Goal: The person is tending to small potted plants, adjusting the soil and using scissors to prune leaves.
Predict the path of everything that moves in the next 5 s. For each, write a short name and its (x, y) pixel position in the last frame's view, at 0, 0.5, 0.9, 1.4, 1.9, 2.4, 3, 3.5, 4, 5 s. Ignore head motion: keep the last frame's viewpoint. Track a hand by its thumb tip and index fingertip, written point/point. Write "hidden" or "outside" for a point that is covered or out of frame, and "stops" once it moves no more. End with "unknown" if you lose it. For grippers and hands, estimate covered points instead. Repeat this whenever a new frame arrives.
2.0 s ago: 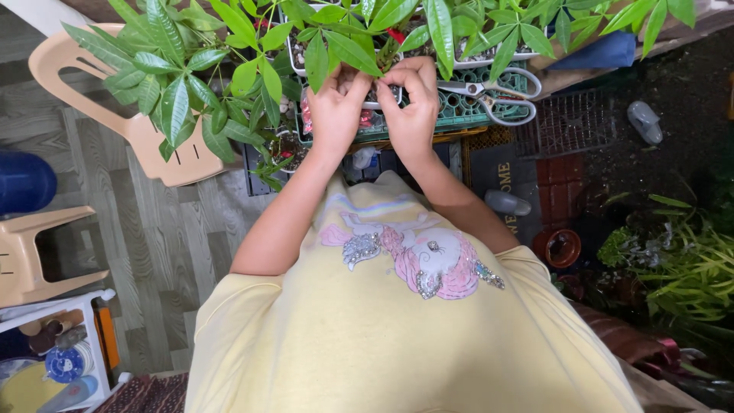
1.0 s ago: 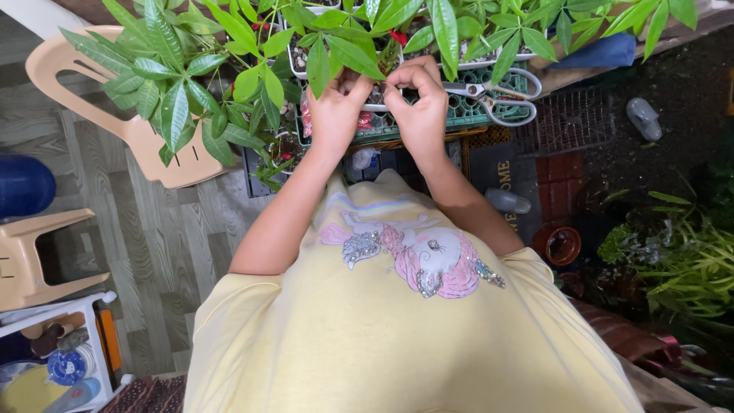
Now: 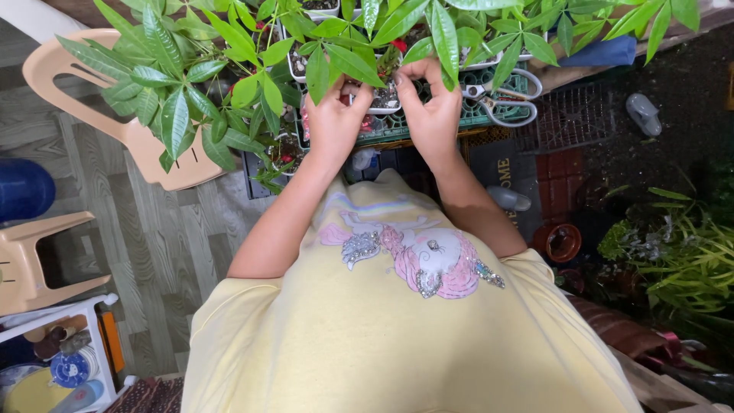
left hand: (370, 84)/(366, 73) (371, 84)/(367, 77) (370, 87)/(369, 74) (371, 93)/(368, 86) (374, 97)/(364, 90) (370, 93)/(365, 92) (374, 96)/(367, 98) (370, 96)/(363, 96) (364, 97)/(359, 98) (359, 91)/(358, 84)
right hand: (400, 77)/(403, 74) (383, 93)/(388, 87) (374, 96)/(381, 84) (384, 95)/(397, 87) (387, 92)/(392, 87) (389, 90)/(394, 86) (385, 89)/(389, 82) (380, 89)/(385, 83) (382, 86)/(385, 83) (415, 77)/(410, 68)

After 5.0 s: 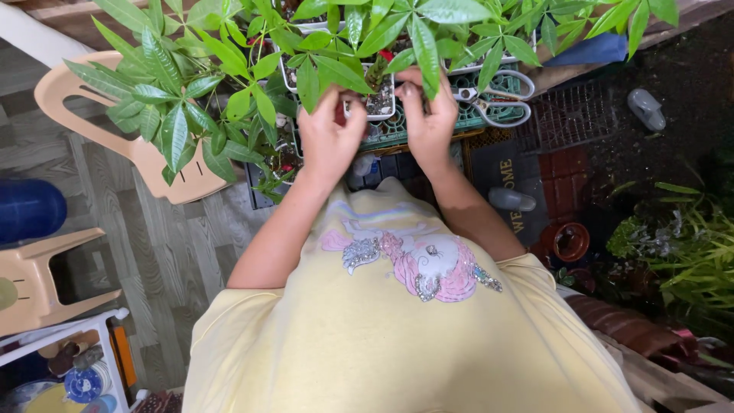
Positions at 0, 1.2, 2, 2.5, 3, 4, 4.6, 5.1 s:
money tree with red ribbon in white square pot: (372, 78) (382, 74) (389, 72) (399, 70) stops
left hand: (355, 101)/(354, 94) (372, 86)/(366, 75) (393, 98)/(384, 94) (397, 89)/(394, 74) (391, 79)/(387, 70) (377, 85)/(374, 70) (384, 77)/(381, 70) (384, 72)/(382, 73)
right hand: (408, 85)/(402, 76) (399, 86)/(403, 81) (399, 83)/(405, 77) (404, 98)/(409, 90) (397, 94)/(404, 90) (419, 76)/(424, 59) (418, 74)/(423, 69) (420, 68)/(421, 63)

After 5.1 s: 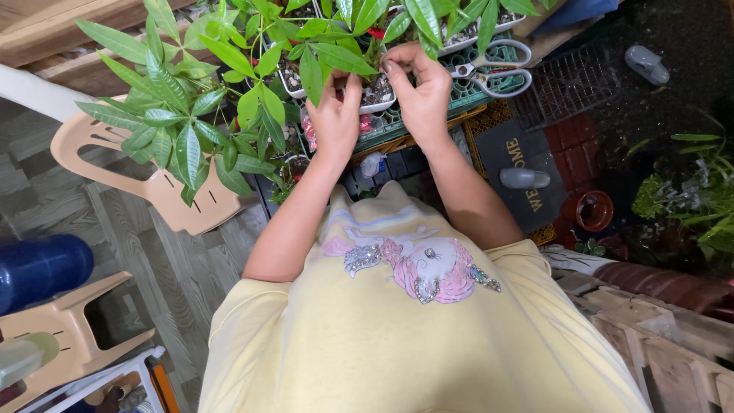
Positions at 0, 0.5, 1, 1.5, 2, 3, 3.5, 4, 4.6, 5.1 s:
money tree with red ribbon in white square pot: (368, 65) (369, 66) (370, 65) (368, 67) (363, 69) (336, 72) (341, 76) (337, 77) (334, 80) (333, 82)
left hand: (355, 74)/(354, 76) (353, 76)/(353, 76) (354, 76)/(352, 69) (352, 73)/(347, 58) (351, 71)/(353, 57) (344, 80)/(322, 66) (345, 86)/(319, 58) (339, 86)/(314, 60) (341, 87)/(315, 63) (337, 89)/(310, 72)
right hand: (389, 64)/(388, 59) (392, 64)/(392, 61) (390, 67)/(391, 60) (386, 55)/(383, 58) (382, 52)/(380, 52) (359, 61)/(358, 53) (361, 55)/(358, 51) (351, 61)/(349, 54) (351, 60)/(350, 48) (350, 74)/(350, 59)

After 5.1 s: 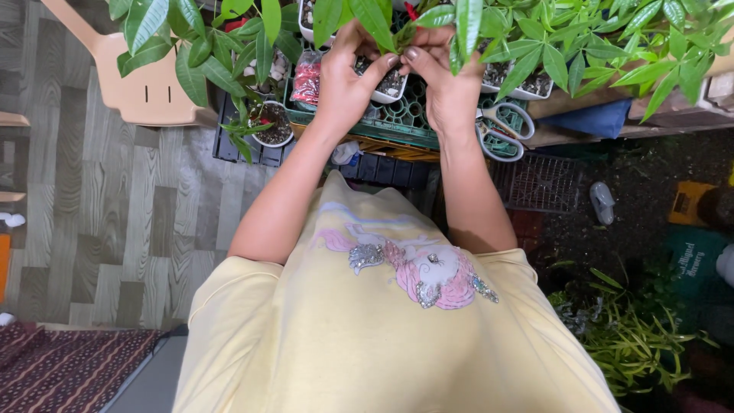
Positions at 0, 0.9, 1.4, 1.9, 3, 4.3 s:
money tree with red ribbon in white square pot: (392, 49) (394, 50) (395, 51) (394, 49) (412, 56) (394, 47)
left hand: (392, 58)/(377, 27) (393, 58)/(378, 28) (394, 60)/(375, 43) (394, 58)/(377, 39) (383, 72)/(387, 59) (391, 60)/(383, 34)
right hand: (412, 52)/(420, 38) (403, 58)/(414, 44) (410, 55)/(415, 49) (411, 52)/(418, 42) (420, 68)/(438, 48) (414, 53)/(420, 42)

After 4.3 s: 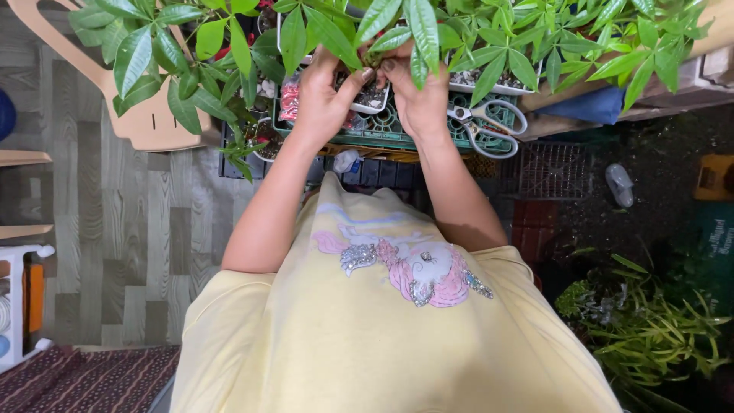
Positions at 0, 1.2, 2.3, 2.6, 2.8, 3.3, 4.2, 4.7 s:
money tree with red ribbon in white square pot: (366, 62) (366, 57) (365, 50) (365, 48) (364, 49) (368, 48) (370, 45) (362, 54)
left hand: (365, 74)/(355, 51) (356, 58)/(357, 32) (357, 47)/(359, 23) (354, 47)/(357, 22) (356, 48)/(358, 24) (353, 62)/(350, 46) (360, 43)/(362, 37) (358, 54)/(360, 48)
right hand: (386, 65)/(390, 54) (383, 57)/(390, 41) (382, 52)/(385, 39) (383, 50)/(383, 38) (384, 48)/(383, 37) (389, 57)/(404, 37) (381, 58)/(389, 51) (370, 63)/(382, 50)

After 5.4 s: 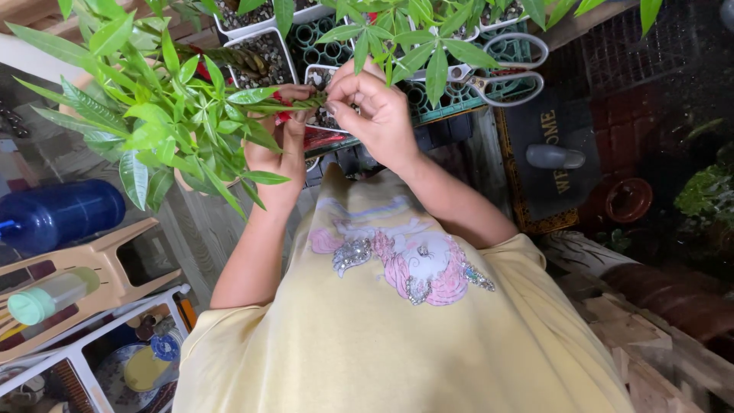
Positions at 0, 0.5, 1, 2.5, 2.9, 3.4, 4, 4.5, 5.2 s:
money tree with red ribbon in white square pot: (312, 102) (321, 103) (318, 104) (328, 92) (342, 80) (368, 72) (357, 76) (348, 77) (341, 76)
left hand: (300, 111)/(298, 95) (317, 114)/(311, 99) (311, 111)/(311, 98) (308, 110)/(297, 90) (336, 109)/(317, 96) (356, 68)/(347, 51) (339, 70)/(338, 61) (333, 70)/(328, 60) (343, 80)/(322, 63)
right hand: (331, 107)/(333, 103) (340, 115)/(344, 106) (337, 123)/(343, 94) (344, 90)/(344, 87) (349, 91)/(354, 70) (388, 61)/(394, 42) (382, 60)/(383, 42) (375, 62)/(375, 45) (369, 62)/(374, 47)

